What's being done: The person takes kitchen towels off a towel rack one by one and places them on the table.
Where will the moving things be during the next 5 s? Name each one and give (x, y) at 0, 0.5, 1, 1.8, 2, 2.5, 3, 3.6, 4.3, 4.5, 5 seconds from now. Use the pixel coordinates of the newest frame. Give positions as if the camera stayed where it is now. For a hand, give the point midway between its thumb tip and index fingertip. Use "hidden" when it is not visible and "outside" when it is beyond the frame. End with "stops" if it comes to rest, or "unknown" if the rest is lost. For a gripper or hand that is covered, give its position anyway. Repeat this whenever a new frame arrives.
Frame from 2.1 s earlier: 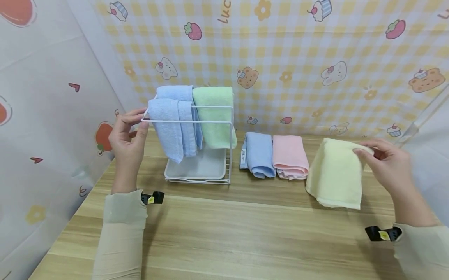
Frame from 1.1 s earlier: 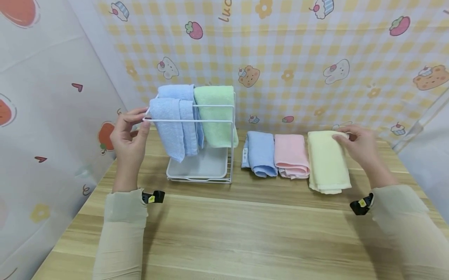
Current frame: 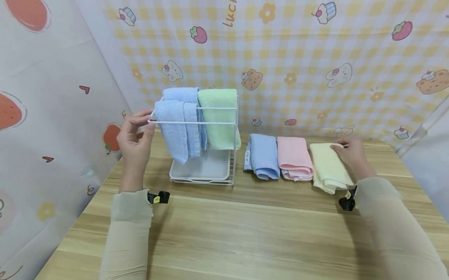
light blue towel: (178, 130) (178, 130) (178, 130) (178, 130) (178, 130) (178, 130) (179, 129) (183, 129) (185, 129) (186, 129) (189, 125)
right hand: (331, 144) (332, 137) (300, 120) (213, 93) (194, 91) (175, 101) (170, 108) (175, 107) (175, 106) (176, 105) (183, 102)

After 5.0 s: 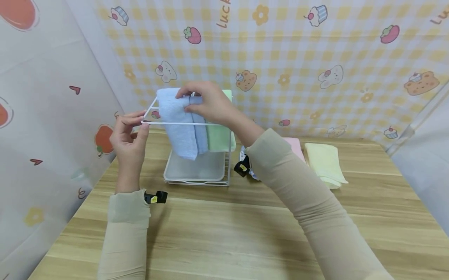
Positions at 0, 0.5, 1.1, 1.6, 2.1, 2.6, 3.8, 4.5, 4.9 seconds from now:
light blue towel: (184, 125) (195, 125) (210, 118) (229, 101) (248, 95) (259, 94) (289, 147) (282, 191) (274, 214)
right hand: (177, 102) (193, 100) (217, 95) (246, 77) (272, 75) (287, 76) (308, 129) (293, 168) (278, 182)

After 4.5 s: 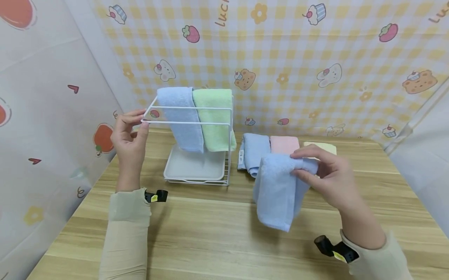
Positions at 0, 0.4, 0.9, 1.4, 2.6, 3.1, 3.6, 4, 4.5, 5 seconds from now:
light blue towel: (280, 190) (271, 213) (261, 205) stops
right hand: (291, 167) (276, 181) (264, 171) (259, 169) (263, 159) (256, 135) (240, 109) (227, 93) (218, 96) (219, 94)

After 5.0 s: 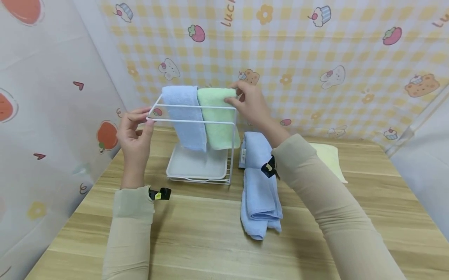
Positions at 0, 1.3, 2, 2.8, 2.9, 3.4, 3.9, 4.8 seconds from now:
light green towel: (219, 118) (225, 104) (239, 94) (271, 102) (277, 109) (298, 138) (312, 163) (312, 206)
right hand: (224, 94) (237, 77) (263, 75) (295, 77) (299, 81) (319, 109) (339, 136) (325, 171)

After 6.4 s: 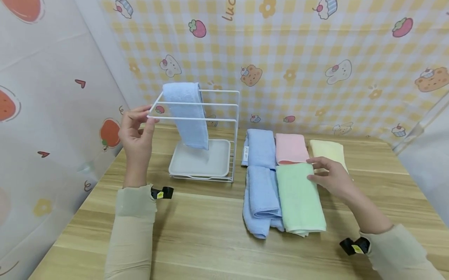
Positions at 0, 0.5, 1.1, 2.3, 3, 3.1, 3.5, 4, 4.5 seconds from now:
light blue towel: (187, 115) (187, 115) (187, 115) (187, 115) (186, 115) (187, 115) (194, 117) (201, 113) (201, 111)
right hand: (306, 169) (304, 155) (265, 127) (199, 87) (185, 94) (186, 95) (193, 93) (197, 89) (200, 84)

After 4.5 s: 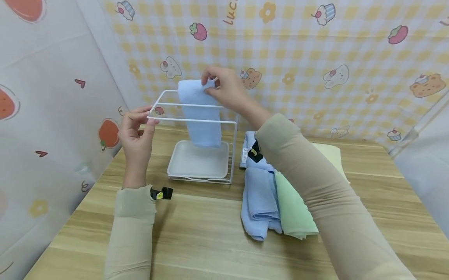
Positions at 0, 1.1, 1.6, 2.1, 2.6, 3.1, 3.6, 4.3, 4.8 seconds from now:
light blue towel: (201, 113) (223, 105) (237, 97) (251, 90) (268, 87) (291, 106) (328, 135) (352, 176) (360, 209)
right hand: (201, 86) (236, 80) (257, 76) (278, 76) (300, 71) (325, 83) (366, 104) (379, 139) (373, 165)

